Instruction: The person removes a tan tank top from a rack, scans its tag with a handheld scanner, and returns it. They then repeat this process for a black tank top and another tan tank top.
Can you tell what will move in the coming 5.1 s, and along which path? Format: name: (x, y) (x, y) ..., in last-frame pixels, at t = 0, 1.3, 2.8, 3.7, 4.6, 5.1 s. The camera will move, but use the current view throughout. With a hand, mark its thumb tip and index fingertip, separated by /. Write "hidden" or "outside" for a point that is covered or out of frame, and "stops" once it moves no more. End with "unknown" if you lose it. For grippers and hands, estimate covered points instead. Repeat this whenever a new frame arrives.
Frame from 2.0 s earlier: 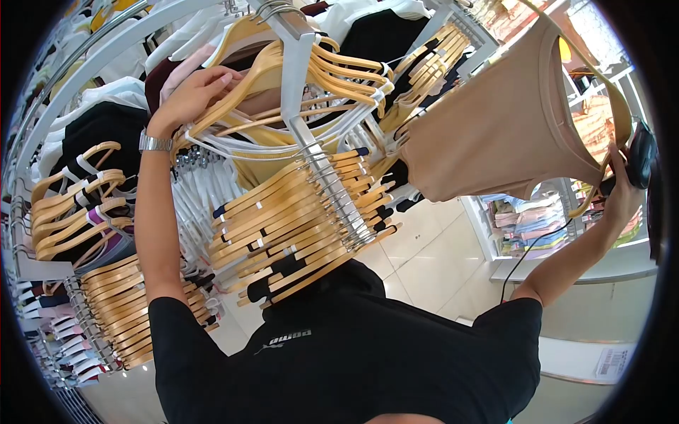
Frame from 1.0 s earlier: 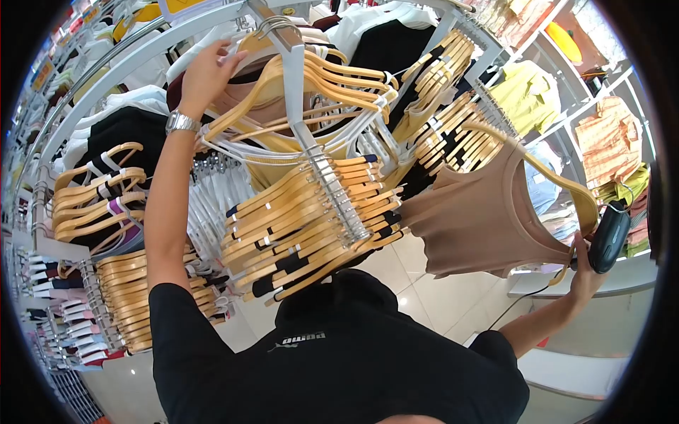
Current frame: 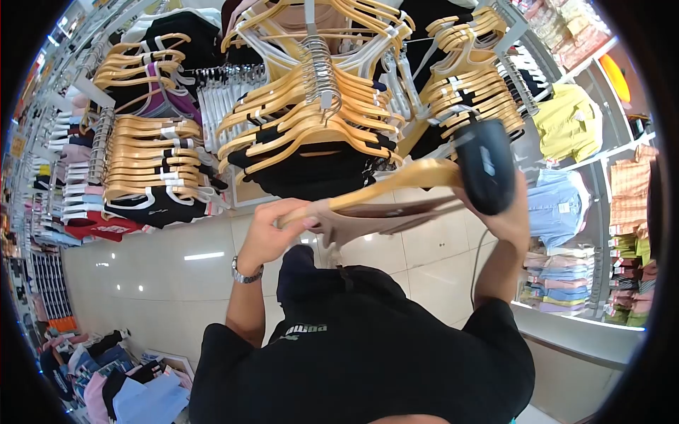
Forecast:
tan tank top on wooden hanger: (377, 217) (321, 193) (325, 205) (334, 221) (329, 227) (330, 229)
black handheld barcode scanner: (485, 167) (452, 129) (377, 219) (426, 197) (386, 239) (382, 258)
left hand: (313, 223)/(313, 206) (314, 218)/(309, 206) (309, 241)/(310, 239) (264, 236)/(268, 234) (301, 252)/(315, 252) (297, 269)/(300, 258)
right hand: (456, 196)/(473, 159) (419, 136)/(424, 123) (373, 240)/(368, 224) (410, 214)/(417, 205) (376, 255)/(368, 236) (370, 274)/(368, 253)

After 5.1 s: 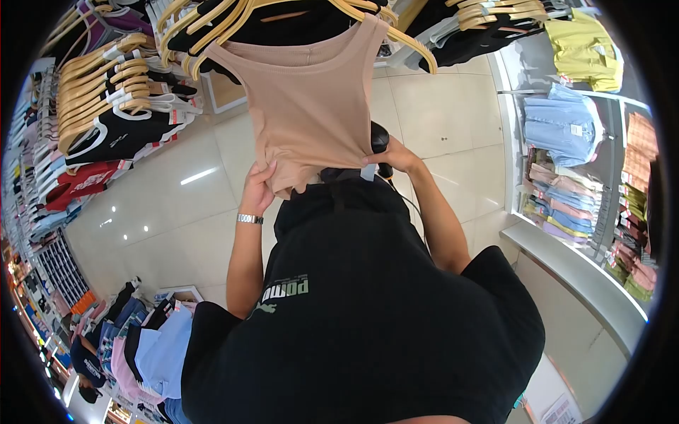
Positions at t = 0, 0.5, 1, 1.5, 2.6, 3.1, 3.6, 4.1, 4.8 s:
tan tank top on wooden hanger: (311, 108) (311, 120) (314, 126) (307, 93) (332, 70) (286, 134) (265, 184) (291, 130) (298, 68)
black handheld barcode scanner: (379, 141) (410, 133) (426, 139) (371, 137) (381, 125) (385, 155) (383, 165) (389, 162) (390, 148)
left hand: (273, 161)/(276, 148) (241, 179)/(252, 172) (229, 182)/(239, 180) (276, 157)/(268, 144) outside (365, 156)/(347, 114) (253, 198)/(255, 162) (229, 9)/(238, 30) outside/(260, 7)
right hand: (364, 161)/(361, 136) (394, 155)/(400, 141) (411, 162)/(417, 150) (355, 159)/(363, 147) (363, 149)/(370, 139) (373, 177)/(374, 169) (373, 182)/(373, 176) (377, 180)/(379, 174) (378, 167)/(380, 157)

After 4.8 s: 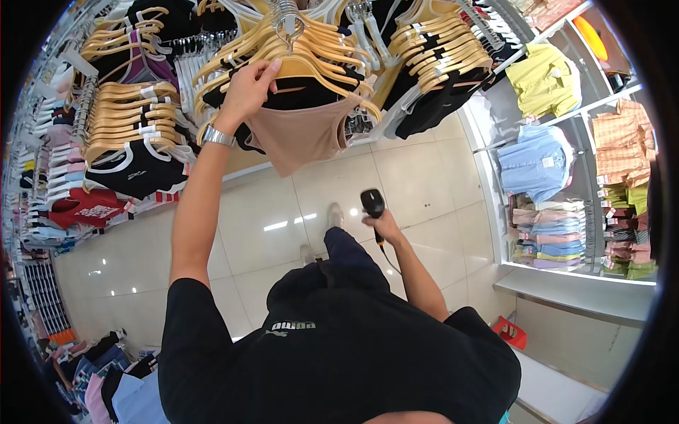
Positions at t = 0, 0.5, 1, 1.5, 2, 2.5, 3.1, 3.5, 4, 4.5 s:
tan tank top on wooden hanger: (299, 129) (296, 117) (295, 124) (302, 134) (303, 165) (305, 169) (304, 171) stops
black handheld barcode scanner: (373, 205) (347, 153) (341, 139) (387, 155) (369, 177) (405, 156) (372, 184) (352, 213) (361, 206) (388, 179)
left hand: (278, 63)/(275, 80) (254, 127)/(245, 122) (269, 149)/(261, 149) (251, 172)/(257, 176) (267, 205)/(276, 211) (236, 205)/(241, 207) (272, 219)/(278, 219) (288, 238)/(292, 236) (264, 238)/(268, 232) (245, 235)/(247, 235)
right hand: (364, 221)/(365, 213) (346, 174)/(352, 138) (337, 159)/(341, 153) (380, 168)/(373, 156) (352, 197)/(356, 179) (388, 171)/(394, 165) (357, 193)/(358, 181) (336, 224)/(332, 205) (347, 227)/(346, 208) (375, 198)/(382, 195)

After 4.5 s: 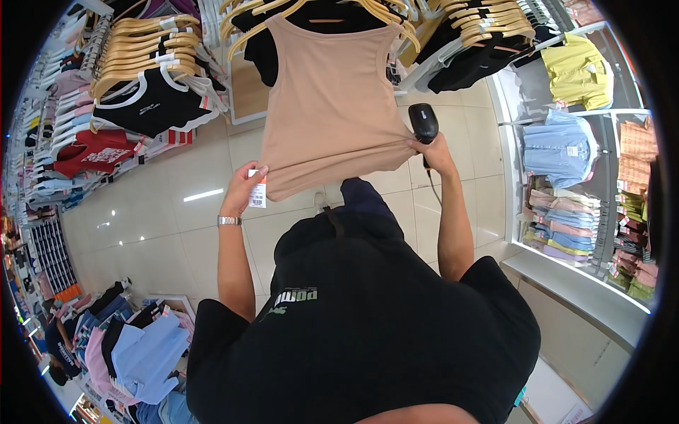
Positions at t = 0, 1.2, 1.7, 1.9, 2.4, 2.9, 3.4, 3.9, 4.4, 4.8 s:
tan tank top on wooden hanger: (334, 104) (334, 95) (322, 74) (320, 78) (318, 78) (319, 80) (325, 70) (335, 50) (338, 52) (393, 54)
black handheld barcode scanner: (423, 124) (392, 130) (348, 180) (343, 188) (342, 195) (343, 197) (344, 186) (374, 143) (387, 139) (432, 125)
left hand: (265, 168)/(266, 169) (297, 156)/(303, 155) (304, 143)/(309, 143) (306, 146)/(310, 145) (310, 151)/(311, 148) (309, 151)/(308, 148) (311, 151)/(309, 147) (295, 83)/(289, 74) (303, 11)/(296, 5) (368, 42)/(369, 44)
right hand: (408, 141)/(415, 141) (385, 148)/(392, 141) (344, 203)/(349, 204) (341, 211)/(348, 214) (342, 218)/(352, 221) (341, 220)/(352, 224) (340, 212)/(348, 203) (359, 170)/(363, 166) (371, 161)/(374, 160) (404, 137)/(414, 120)

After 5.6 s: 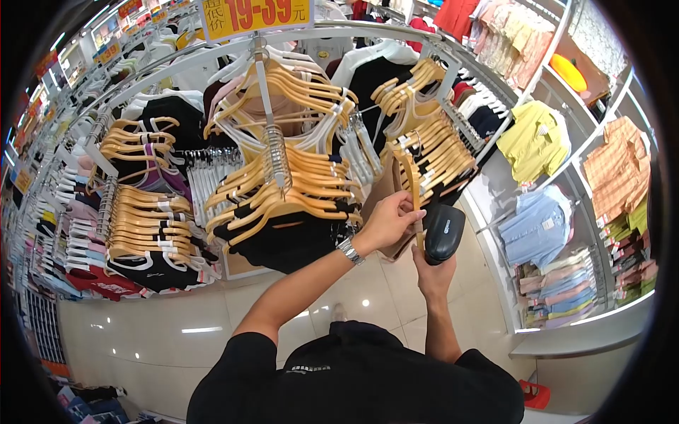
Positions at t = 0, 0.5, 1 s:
tan tank top on wooden hanger: (390, 196) (386, 159) (391, 147)
black handheld barcode scanner: (442, 233) (448, 168) (461, 117)
left hand: (422, 213)/(417, 209) (408, 181)/(406, 152) (241, 107)/(237, 85)
right hand: (415, 248)/(428, 238) (423, 186)/(432, 171) (440, 142)/(444, 127)

